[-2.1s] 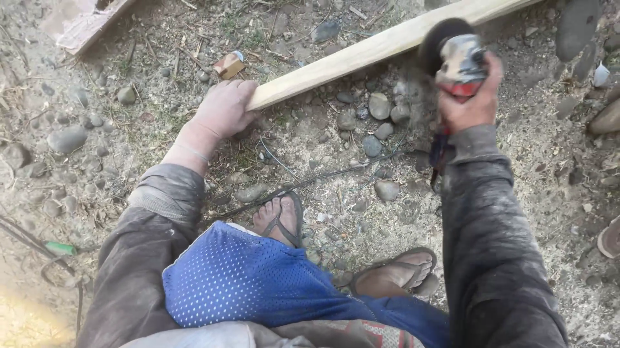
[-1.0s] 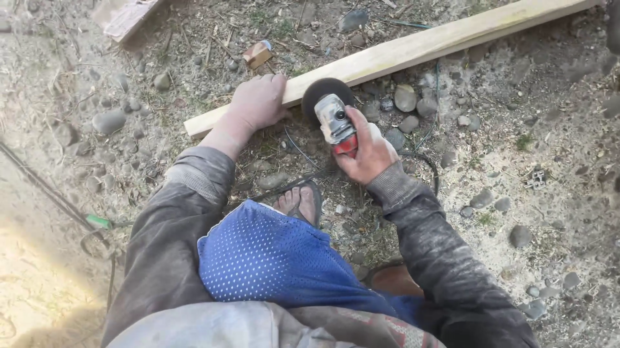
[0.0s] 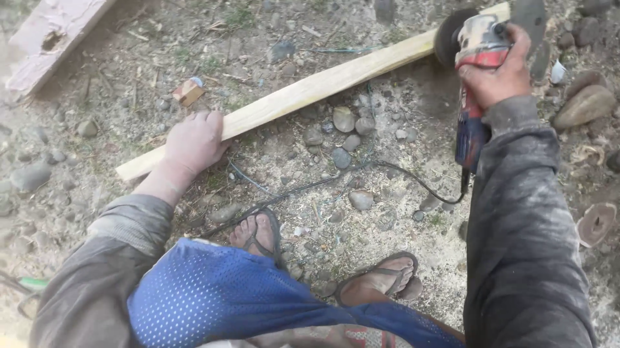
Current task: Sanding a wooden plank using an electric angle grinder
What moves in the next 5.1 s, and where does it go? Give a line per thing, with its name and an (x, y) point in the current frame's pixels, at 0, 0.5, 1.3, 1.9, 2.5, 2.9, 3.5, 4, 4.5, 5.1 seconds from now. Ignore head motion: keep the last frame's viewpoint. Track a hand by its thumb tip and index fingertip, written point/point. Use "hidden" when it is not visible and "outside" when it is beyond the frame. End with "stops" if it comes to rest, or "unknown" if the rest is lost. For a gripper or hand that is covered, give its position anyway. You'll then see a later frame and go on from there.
long pale wooden plank: (315, 87) (309, 90) (315, 88) (319, 83) (269, 95) (267, 94) (312, 85) (309, 88) (333, 70) (321, 99)
red and blue corded angle grinder: (478, 68) (356, 105) (484, 66) (472, 65) (233, 156) (205, 170) (210, 168) (390, 88) (307, 118) (424, 86)
left hand: (225, 136)/(213, 122) (232, 128)/(223, 116) (228, 136)/(220, 122) (227, 128)/(220, 115) (110, 145)/(140, 141) (59, 160)/(123, 142) (117, 138)/(154, 135) (225, 142)/(207, 129) (188, 161)/(168, 141) (264, 130)/(250, 117)
right hand: (466, 67)/(512, 25) (355, 125)/(368, 73) (475, 87)/(518, 36) (457, 75)/(499, 31) (241, 167)/(224, 125) (221, 179)/(192, 142) (229, 179)/(207, 138) (380, 97)/(399, 51) (310, 136)/(316, 77) (417, 99)/(438, 44)

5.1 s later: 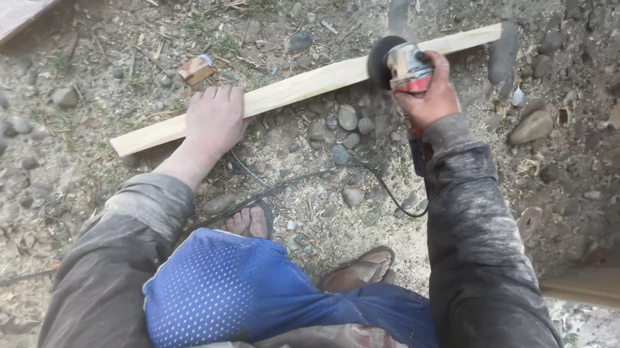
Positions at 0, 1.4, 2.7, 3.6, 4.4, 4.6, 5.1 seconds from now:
long pale wooden plank: (310, 84) (299, 73) (289, 64) (326, 65) (308, 70) (308, 74) (304, 81)
red and blue corded angle grinder: (411, 85) (354, 94) (343, 97) (393, 115) (292, 143) (244, 145) (439, 101)
left hand: (246, 108)/(232, 93) (234, 107)/(218, 88) (163, 86)/(152, 98) (236, 116)/(224, 85) (156, 141)/(116, 103) (149, 141)/(124, 104) (154, 140)/(131, 104)
right hand: (403, 97)/(429, 47) (349, 107)/(368, 59) (337, 114)/(350, 66) (380, 123)/(412, 85) (289, 158)/(293, 116) (260, 161)/(252, 115) (427, 109)/(464, 72)

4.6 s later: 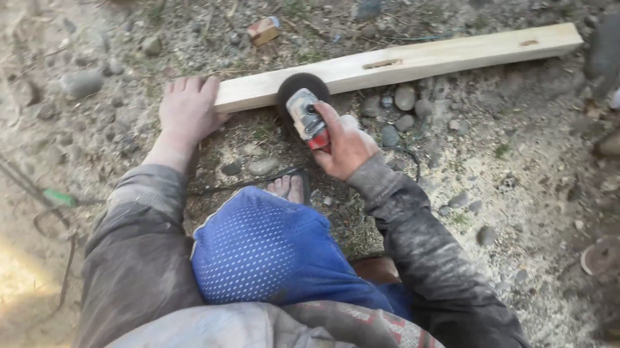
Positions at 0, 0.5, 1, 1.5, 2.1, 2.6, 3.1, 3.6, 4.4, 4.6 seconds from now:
long pale wooden plank: (383, 68) (376, 75) (370, 62) (371, 67) (371, 77) (368, 82) (357, 87) (350, 90) stops
red and blue corded angle grinder: (312, 130) (525, 110) (516, 146) (438, 124) (547, 102) (466, 112) (499, 122) (416, 106) (477, 91) (447, 96)
left hand: (225, 116)/(211, 79) (230, 116)/(217, 80) (294, 96)/(281, 61) (326, 91)/(312, 62) (323, 96)/(310, 70) (322, 85)/(323, 71) (314, 104)/(314, 72) (311, 104)/(302, 78) stops
right hand: (324, 148)/(325, 101) (508, 117)/(562, 80) (518, 142)/(568, 122) (425, 141)/(467, 88) (531, 110)/(587, 71) (447, 118)/(491, 73) (483, 123)/(526, 89) (413, 122)/(433, 69) (468, 99)/(502, 57) (441, 113)/(471, 63)

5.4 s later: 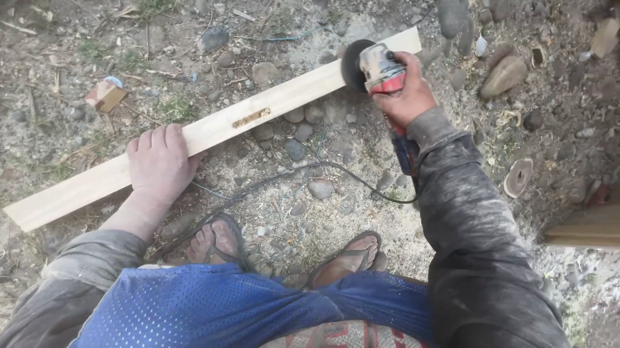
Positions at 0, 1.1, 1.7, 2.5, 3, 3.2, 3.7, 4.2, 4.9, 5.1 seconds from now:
long pale wooden plank: (231, 122) (226, 117) (218, 121) (212, 133) (207, 130) (212, 129) (230, 117) (237, 115) (210, 128) (211, 122)
red and blue corded angle grinder: (386, 85) (326, 97) (304, 112) (275, 135) (264, 130) (280, 124) (329, 116) (436, 66) (273, 132) (376, 85)
left hand: (197, 155)/(175, 130) (199, 146)/(172, 124) (198, 144)/(171, 121) (171, 146)/(149, 113) (175, 143)/(156, 112) (177, 144)/(162, 114) (211, 141)/(176, 125) (204, 148)/(178, 126) (172, 138)/(168, 129) (174, 138)/(167, 122)
right hand: (383, 105)/(401, 54) (322, 112)/(329, 62) (302, 128)/(306, 78) (281, 153)/(274, 100) (275, 149)/(263, 97) (287, 145)/(278, 90) (326, 131)/(333, 79) (424, 69)/(455, 34) (275, 150)/(276, 97) (369, 102)/(396, 44)

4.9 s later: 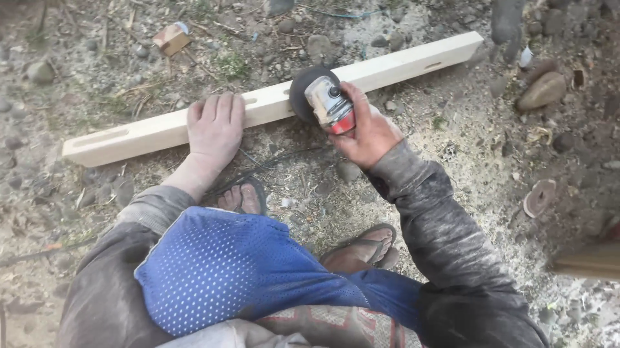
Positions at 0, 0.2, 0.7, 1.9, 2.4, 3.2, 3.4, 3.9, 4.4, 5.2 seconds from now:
long pale wooden plank: (276, 102) (275, 98) (286, 79) (300, 71) (303, 66) (297, 64) (295, 66) (287, 65) (282, 68) (278, 66)
red and blue corded angle grinder: (335, 116) (437, 91) (468, 112) (378, 116) (464, 94) (439, 90) (459, 82) (375, 92) (411, 87) (356, 99)
left hand: (240, 104)/(239, 95) (238, 107)/(237, 89) (248, 106)/(237, 64) (256, 103)/(253, 67) (255, 104)/(253, 68) (253, 103)/(248, 69) (252, 103)/(248, 72) (245, 102)/(242, 66) (243, 101)/(241, 66) (239, 101)/(239, 67)
right hand: (333, 134)/(346, 83) (427, 105)/(463, 55) (460, 110)/(506, 81) (371, 131)/(404, 86) (450, 101)/(499, 64) (428, 106)/(466, 57) (444, 90)/(489, 51) (369, 110)/(398, 57) (402, 99)/(435, 51) (353, 116)/(378, 63)

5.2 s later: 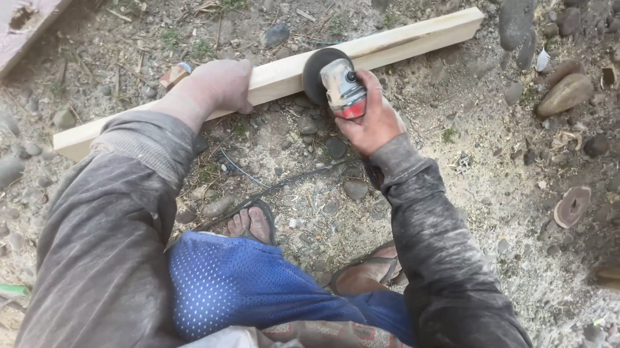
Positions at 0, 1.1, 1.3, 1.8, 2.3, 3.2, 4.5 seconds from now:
red and blue corded angle grinder: (349, 102) (409, 89) (456, 76) (357, 95) (495, 56) (452, 58) (464, 66)
left hand: (242, 113)/(241, 83) (247, 114)/(246, 91) (245, 114)/(244, 90) (247, 114)/(246, 87) (247, 117)/(246, 92) (249, 105)/(244, 82) (251, 112)/(256, 87)
right hand: (347, 119)/(366, 66) (403, 106)/(426, 51) (445, 88)/(482, 38) (357, 115)/(374, 59) (480, 62)/(527, 18) (443, 72)/(478, 21) (450, 72)/(496, 28)

